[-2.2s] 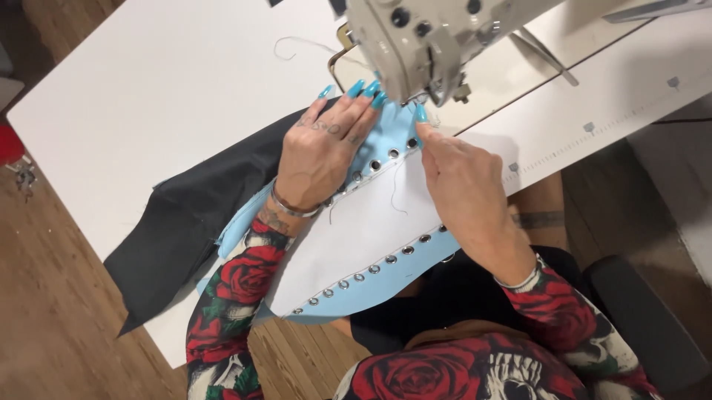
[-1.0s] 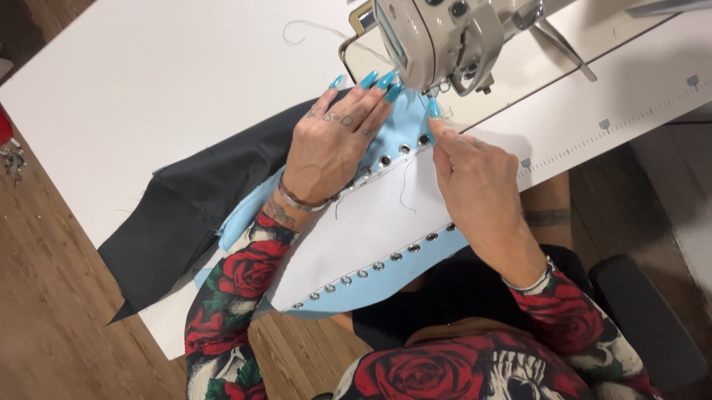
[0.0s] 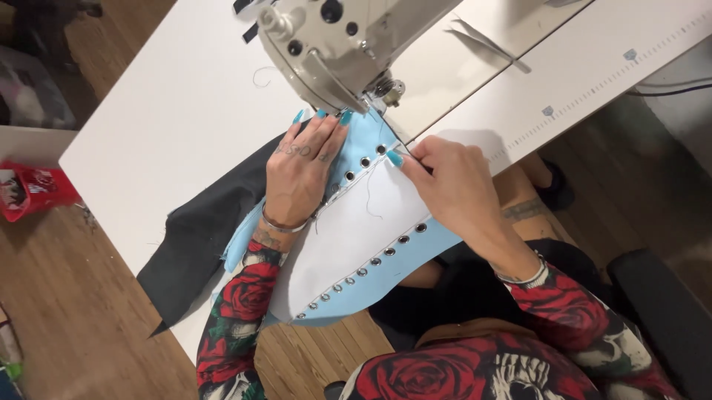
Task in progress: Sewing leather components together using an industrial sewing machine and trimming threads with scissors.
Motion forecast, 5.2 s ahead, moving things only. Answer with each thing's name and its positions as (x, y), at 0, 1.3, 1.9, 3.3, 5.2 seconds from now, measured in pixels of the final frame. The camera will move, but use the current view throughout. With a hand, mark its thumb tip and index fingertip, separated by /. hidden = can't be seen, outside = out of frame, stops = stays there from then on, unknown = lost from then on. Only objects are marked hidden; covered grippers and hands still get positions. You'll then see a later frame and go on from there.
light blue, white and black leather garment piece with eyelets: (332, 222) (347, 222) (335, 222) (327, 255) (324, 247)
left hand: (333, 146)/(344, 124) (364, 166)/(386, 143) (365, 175)/(383, 146) (406, 209)/(397, 174) (404, 196)/(395, 165)
right hand: (402, 156)/(411, 158) (451, 225)/(448, 227) (438, 232)/(443, 230) unknown

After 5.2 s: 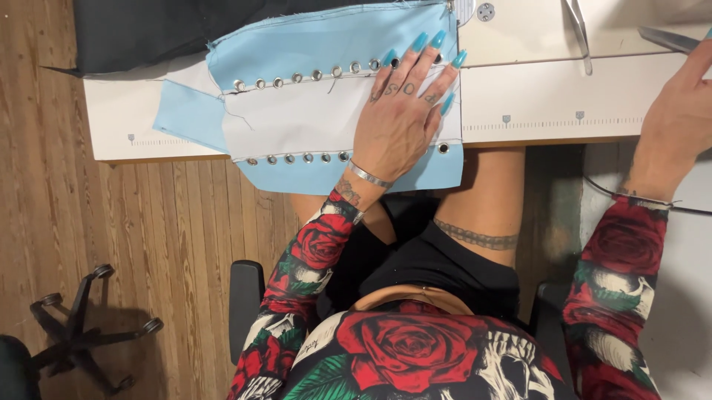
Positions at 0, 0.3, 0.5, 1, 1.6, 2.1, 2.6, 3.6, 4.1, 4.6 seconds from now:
light blue, white and black leather garment piece with eyelets: (334, 106) (336, 104) (337, 103) (332, 86) (330, 94) (330, 99) (334, 78) (334, 71) stops
left hand: (437, 105)/(453, 68) (437, 105)/(454, 68) (437, 106)/(454, 66) (433, 90)/(452, 53) (432, 98)/(451, 62) (433, 105)/(451, 68) (438, 84)/(444, 37) (441, 75)/(443, 28) stops

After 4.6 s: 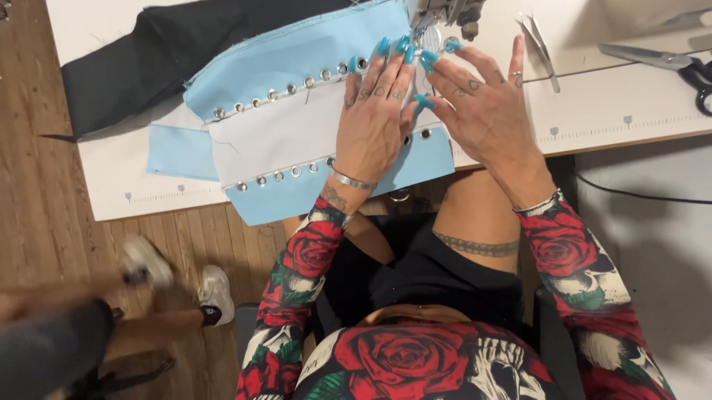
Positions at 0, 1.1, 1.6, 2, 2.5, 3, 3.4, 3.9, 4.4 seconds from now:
light blue, white and black leather garment piece with eyelets: (311, 113) (344, 116) (343, 119) (345, 117) (348, 114) (349, 114) (326, 116) (322, 118) (316, 120)
left hand: (414, 103)/(409, 64) (413, 107)/(421, 64) (415, 113)/(423, 69) (441, 181)/(449, 131) (419, 201)/(441, 169) (414, 196)/(437, 173) (415, 135)/(425, 105) (394, 114)/(418, 75) (390, 114)/(410, 75)
right hand: (428, 94)/(428, 75) (469, 179)/(483, 179) (455, 187)/(465, 180) (451, 186)/(470, 181) (453, 188)/(458, 188) (460, 179)/(452, 184) (445, 173)/(437, 189) (446, 173)/(434, 185) (443, 179)/(438, 193)

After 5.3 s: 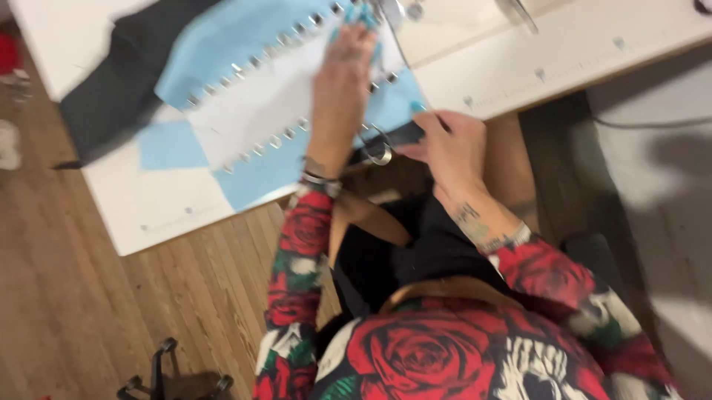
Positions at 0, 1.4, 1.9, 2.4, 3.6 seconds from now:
light blue, white and black leather garment piece with eyelets: (280, 83) (265, 82) (249, 66) (239, 53) (273, 27)
left hand: (358, 60)/(369, 32) (336, 59)/(345, 67) unknown
right hand: (414, 115)/(412, 131) (385, 121)/(381, 134) (376, 94)/(371, 94) (377, 68)/(378, 73) (396, 67)/(394, 81)

